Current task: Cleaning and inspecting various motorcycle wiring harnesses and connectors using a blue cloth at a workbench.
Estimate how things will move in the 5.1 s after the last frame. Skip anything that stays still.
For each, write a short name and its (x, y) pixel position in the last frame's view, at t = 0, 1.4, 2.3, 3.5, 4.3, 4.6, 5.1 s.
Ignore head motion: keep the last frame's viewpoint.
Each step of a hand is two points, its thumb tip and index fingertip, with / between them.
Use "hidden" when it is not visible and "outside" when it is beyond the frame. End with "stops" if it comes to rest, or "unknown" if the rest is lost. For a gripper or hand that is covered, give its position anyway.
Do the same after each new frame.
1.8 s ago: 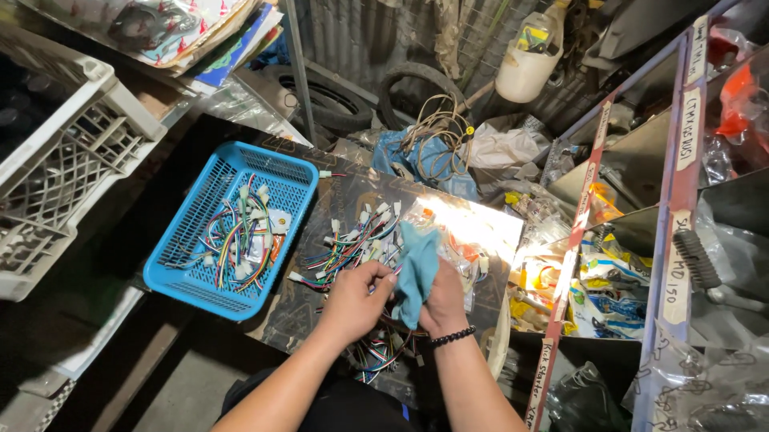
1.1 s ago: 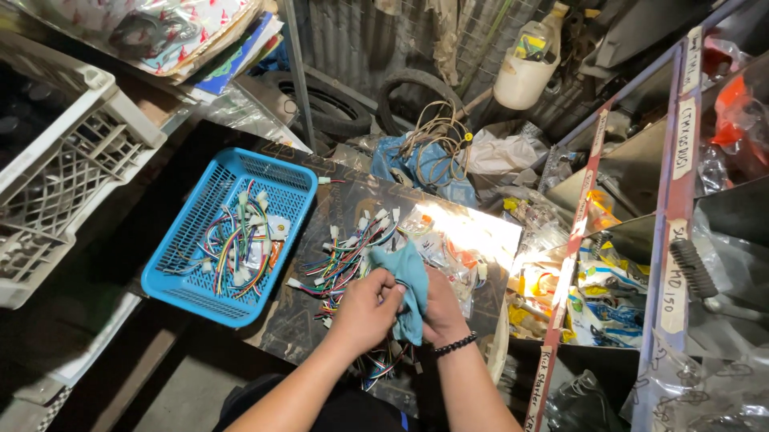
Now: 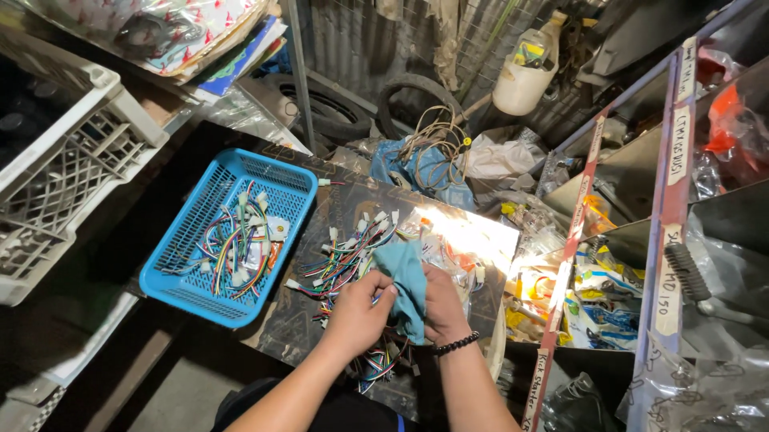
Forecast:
multicolored wiring harness with white connectors: (390, 287) (392, 285) (406, 274) (399, 284) stops
left hand: (392, 293)/(390, 294) (394, 289)/(397, 291) (399, 290)/(403, 287) (386, 276)/(394, 280) (391, 288)/(395, 291) stops
right hand: (403, 279)/(393, 271) (403, 268)/(400, 276) (427, 260)/(417, 261) (418, 257)/(412, 265) (401, 272)/(400, 279) (413, 262)/(410, 269) (412, 263)/(404, 272)

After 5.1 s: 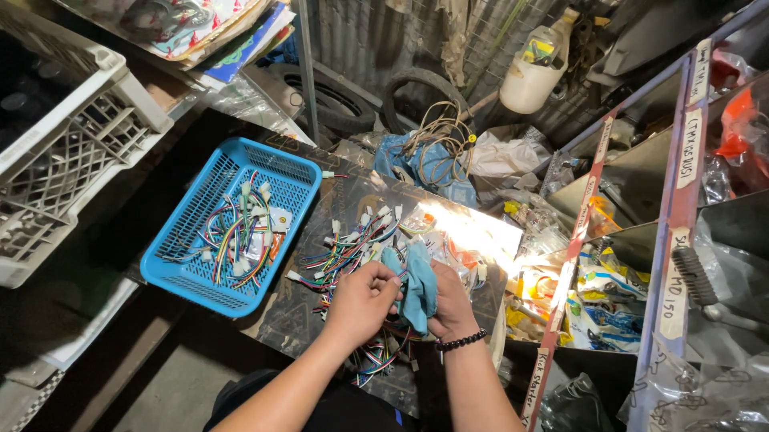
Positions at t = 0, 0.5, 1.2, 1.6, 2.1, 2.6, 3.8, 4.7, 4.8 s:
blue cloth: (416, 283) (416, 284) (415, 280) (403, 285) (406, 282) (397, 281) (420, 273) (416, 287) (411, 290)
multicolored wiring harness with white connectors: (400, 278) (400, 277) (396, 280) (387, 279) (390, 274) (381, 280) (404, 276) (384, 262) (387, 261)
left hand: (396, 286)/(398, 285) (394, 284)/(395, 284) (392, 291)/(396, 290) (389, 286)/(394, 285) (392, 281)/(395, 283) (384, 284)/(389, 289) (398, 286)/(403, 286) (381, 272)/(373, 252) (383, 268)/(373, 248)
right hand: (416, 259)/(408, 268) (423, 263)/(417, 271) (413, 255)/(411, 265) (391, 273)/(394, 275) (398, 271)/(398, 275) (390, 270)/(392, 277) (437, 255)/(432, 258) (420, 263)/(415, 265) (419, 266)/(408, 268)

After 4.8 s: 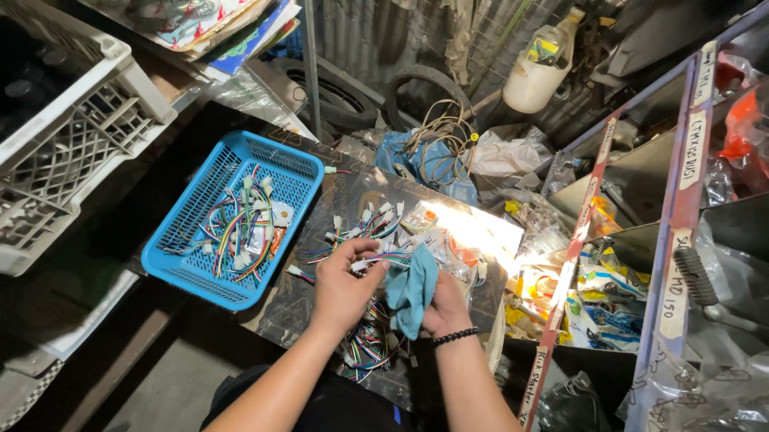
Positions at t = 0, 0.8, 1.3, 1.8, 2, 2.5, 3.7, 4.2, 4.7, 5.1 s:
blue cloth: (412, 288) (411, 264) (423, 268) (420, 272) (414, 270) (405, 267) (411, 275) (412, 281) (416, 277) (413, 271)
multicolored wiring harness with white connectors: (389, 258) (394, 266) (402, 269) (407, 274) (397, 269) (389, 276) (397, 277) (390, 263) (400, 265) (399, 266)
left hand: (385, 264)/(376, 245) (396, 271)/(400, 272) (400, 278)/(405, 274) (405, 283)/(406, 286) (398, 279)/(396, 281) (393, 281)/(388, 284) (399, 283)/(392, 285) (391, 271)/(389, 269) (397, 274)/(401, 276) (397, 275)/(400, 280)
right hand: (420, 265)/(410, 266) (414, 253)/(408, 263) (441, 244)/(430, 254) (431, 252)/(421, 265) (432, 253)/(417, 256) (398, 273)/(397, 271) (407, 266)/(405, 279) (409, 266)/(408, 279) (414, 270)/(416, 272) (413, 268)/(415, 271)

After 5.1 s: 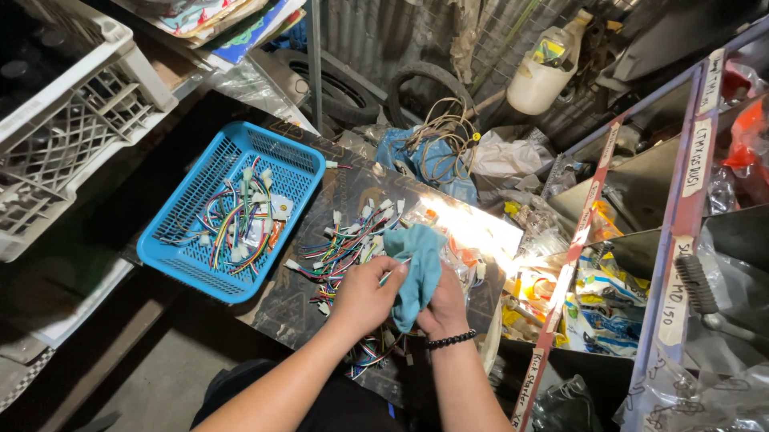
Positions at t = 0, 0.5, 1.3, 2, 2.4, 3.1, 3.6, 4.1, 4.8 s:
blue cloth: (416, 269) (421, 260) (420, 263) (428, 264) (457, 260) (444, 265) (434, 263) (419, 264) (425, 269)
multicolored wiring harness with white connectors: (402, 264) (402, 260) (411, 263) (415, 266) (437, 266) (428, 264) (413, 261) (406, 265) (407, 262)
left hand: (401, 272)/(404, 277) (399, 271)/(400, 278) (401, 278)/(405, 284) (406, 280)/(410, 283) (412, 291)/(415, 295) (406, 287)/(410, 290) (402, 279)/(407, 283) (403, 276)/(407, 289) (401, 275)/(406, 275)
right hand: (416, 266)/(418, 269) (415, 263)/(416, 267) (431, 251)/(424, 246) (432, 261)/(431, 252) (472, 242)/(463, 238) (465, 246)/(459, 251) (438, 254)/(434, 249) (421, 259)/(420, 260) (424, 262)/(424, 265)

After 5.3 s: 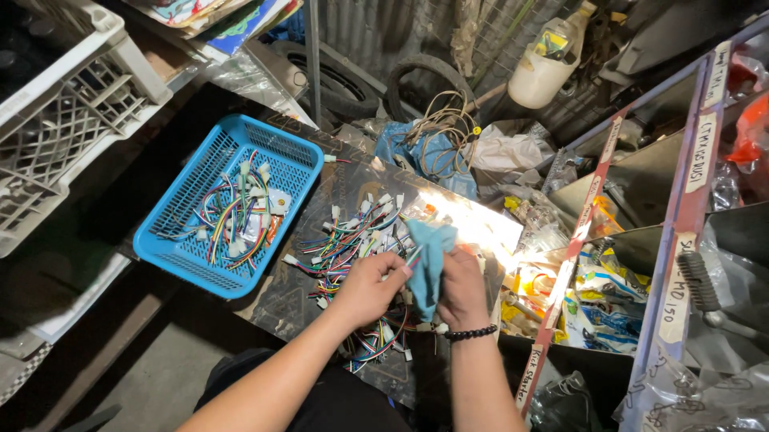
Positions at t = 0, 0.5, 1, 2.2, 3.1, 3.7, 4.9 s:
left hand: (405, 273)/(408, 281) (405, 270)/(409, 271) (401, 267)/(406, 270) (409, 271)/(415, 269) (404, 270)/(408, 276) (403, 269)/(409, 273) (406, 263)/(408, 249)

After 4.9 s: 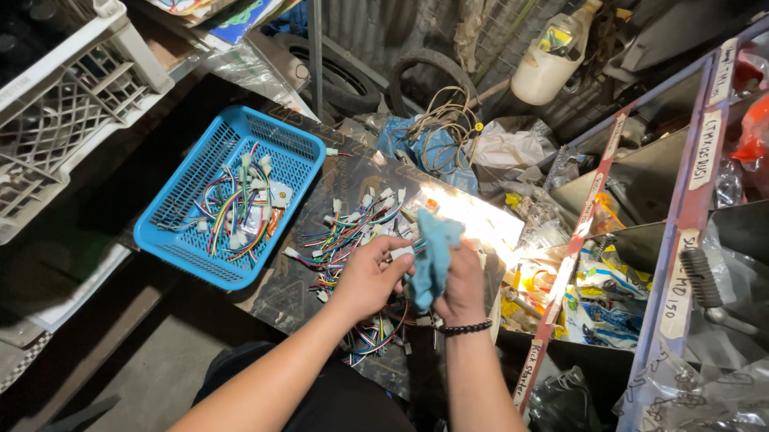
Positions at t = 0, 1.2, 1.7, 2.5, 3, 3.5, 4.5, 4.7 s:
blue cloth: (434, 254) (437, 251) (439, 257) (415, 257) (414, 256) (435, 257) (451, 245) (434, 249)
multicolored wiring harness with white connectors: (410, 248) (416, 254) (419, 247) (403, 253) (401, 249) (423, 247) (436, 240) (419, 244)
left hand: (409, 259)/(412, 245) (405, 275)/(406, 276) (397, 263)/(404, 268) (402, 261)/(410, 266) (400, 255)/(409, 253) (428, 253)/(433, 251) (438, 242)/(446, 244) (421, 248)/(430, 250)
right hand: (434, 243)/(432, 241) (443, 238)/(445, 238) (445, 239)/(446, 236) (418, 246)/(418, 247) (412, 243)/(411, 244) (438, 240)/(435, 241) (452, 230)/(452, 233) (433, 238)/(433, 239)

